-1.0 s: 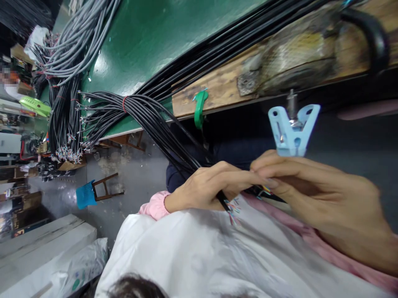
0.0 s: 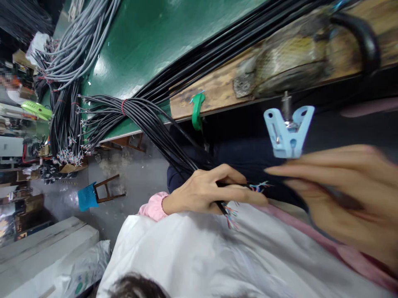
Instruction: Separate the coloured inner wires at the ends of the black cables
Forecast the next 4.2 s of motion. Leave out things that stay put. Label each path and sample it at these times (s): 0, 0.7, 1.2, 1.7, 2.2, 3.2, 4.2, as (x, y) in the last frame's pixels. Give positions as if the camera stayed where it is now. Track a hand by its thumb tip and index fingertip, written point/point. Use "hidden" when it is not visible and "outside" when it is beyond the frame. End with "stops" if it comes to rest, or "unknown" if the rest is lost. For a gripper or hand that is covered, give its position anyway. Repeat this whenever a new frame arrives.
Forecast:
bundle of black cables: (165, 142) (164, 140) (163, 139) (163, 135) (164, 134) (166, 140) (167, 141)
left hand: (239, 198)/(252, 202) (280, 201)/(251, 194) (293, 213)/(243, 190) (336, 195)/(253, 177) (339, 183)/(261, 175) (250, 184)/(240, 175) (238, 191)/(264, 180)
right hand: (269, 176)/(258, 180) (285, 165)/(276, 180) (264, 172)/(263, 183) (326, 94)/(251, 132) (323, 96)/(253, 132) (249, 170)/(241, 168) (252, 174)/(251, 178)

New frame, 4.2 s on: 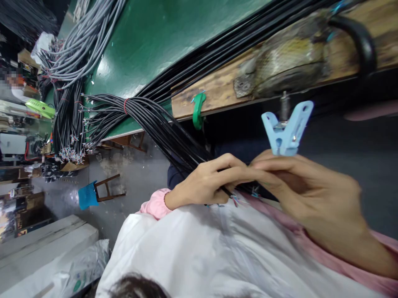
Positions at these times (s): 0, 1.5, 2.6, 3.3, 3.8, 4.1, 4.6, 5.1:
left hand: (237, 190)/(263, 179) (282, 187)/(243, 186) (328, 167)/(259, 171) (247, 178)/(234, 163) (253, 177)/(236, 170) (257, 179)/(238, 170) (249, 175)/(256, 182) (261, 180)/(255, 175)
right hand: (250, 172)/(249, 175) (267, 171)/(264, 179) (341, 94)/(261, 142) (244, 178)/(246, 183) (248, 160)/(238, 159) (252, 159)/(246, 165) (251, 163)/(248, 171) (261, 164)/(254, 177)

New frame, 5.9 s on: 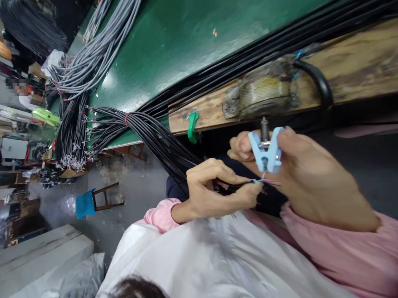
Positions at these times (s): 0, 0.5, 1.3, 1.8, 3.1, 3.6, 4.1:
bundle of black cables: (164, 149) (165, 148) (191, 175) (172, 159) (165, 170) (154, 150) (153, 148)
left hand: (278, 197)/(245, 189) (288, 187)/(248, 185) (212, 142)/(209, 134) (191, 95)/(183, 87) outside/(367, 32) (302, 228)/(276, 221) (201, 188)/(195, 185)
right hand: (279, 134)/(249, 154) (295, 133)/(244, 152) (220, 196)/(220, 187) (194, 191)/(183, 177) unknown

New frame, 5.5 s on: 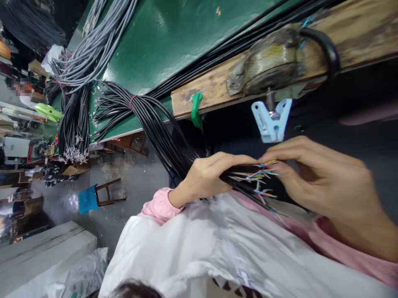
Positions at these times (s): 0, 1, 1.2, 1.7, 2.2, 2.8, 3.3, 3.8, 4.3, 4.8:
bundle of black cables: (164, 141) (165, 138) (164, 136) (164, 134) (164, 131) (166, 134) (167, 135) (166, 135) (164, 133) (163, 137)
left hand: (244, 173)/(256, 164) (266, 191)/(254, 181) (266, 190)/(243, 178) (276, 185)/(244, 175) (283, 183)/(246, 174) (288, 170)/(250, 161) (291, 164)/(254, 160) (286, 161)/(252, 158) (258, 166)/(255, 160) (259, 168)/(246, 161)
right hand: (265, 160)/(260, 167) (287, 169)/(266, 180) (277, 146)/(270, 159) (257, 154)/(255, 168) (259, 159)/(253, 169) (309, 84)/(235, 118) (297, 80)/(255, 126) (310, 83)/(241, 128) (257, 158)/(262, 162) (268, 156)/(260, 161)

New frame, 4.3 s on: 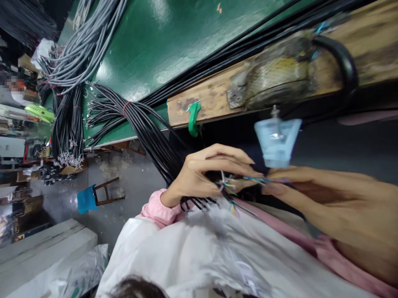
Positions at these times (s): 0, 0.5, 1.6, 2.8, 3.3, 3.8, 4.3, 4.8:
left hand: (259, 191)/(255, 183) (260, 195)/(245, 179) (263, 199)/(240, 181) (249, 197)/(242, 194) (287, 197)/(246, 185) (303, 201)/(256, 181) (246, 202)/(236, 185) (240, 188)/(243, 185)
right hand: (258, 183)/(262, 184) (269, 182)/(261, 187) (253, 179)/(250, 183) (250, 181)/(253, 188) (281, 121)/(250, 145) (322, 112)/(251, 148) (264, 167)/(269, 174) (265, 179)/(267, 191)

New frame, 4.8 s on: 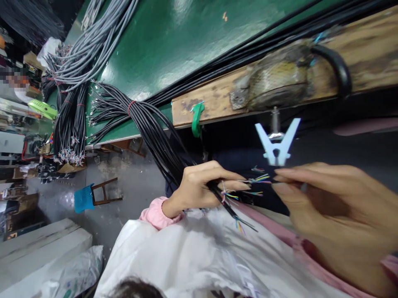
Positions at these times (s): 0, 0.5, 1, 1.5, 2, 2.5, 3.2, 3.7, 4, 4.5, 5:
left hand: (241, 185)/(244, 183) (257, 199)/(274, 188) (258, 207)/(259, 191) (236, 202)/(251, 191) (247, 207)/(269, 201) (247, 196)/(259, 185) (287, 206)/(247, 197) (316, 188)/(249, 184) (326, 177)/(255, 179) (267, 194)/(250, 185) (231, 188)/(221, 182)
right hand: (266, 176)/(268, 187) (304, 203)/(293, 208) (262, 187)/(261, 200) (256, 189)/(252, 196) (284, 178)/(265, 186) (274, 188)/(257, 196) (268, 176)/(259, 192) (312, 119)/(251, 150) (314, 119)/(249, 151) (292, 159)/(276, 164) (240, 176)/(237, 177)

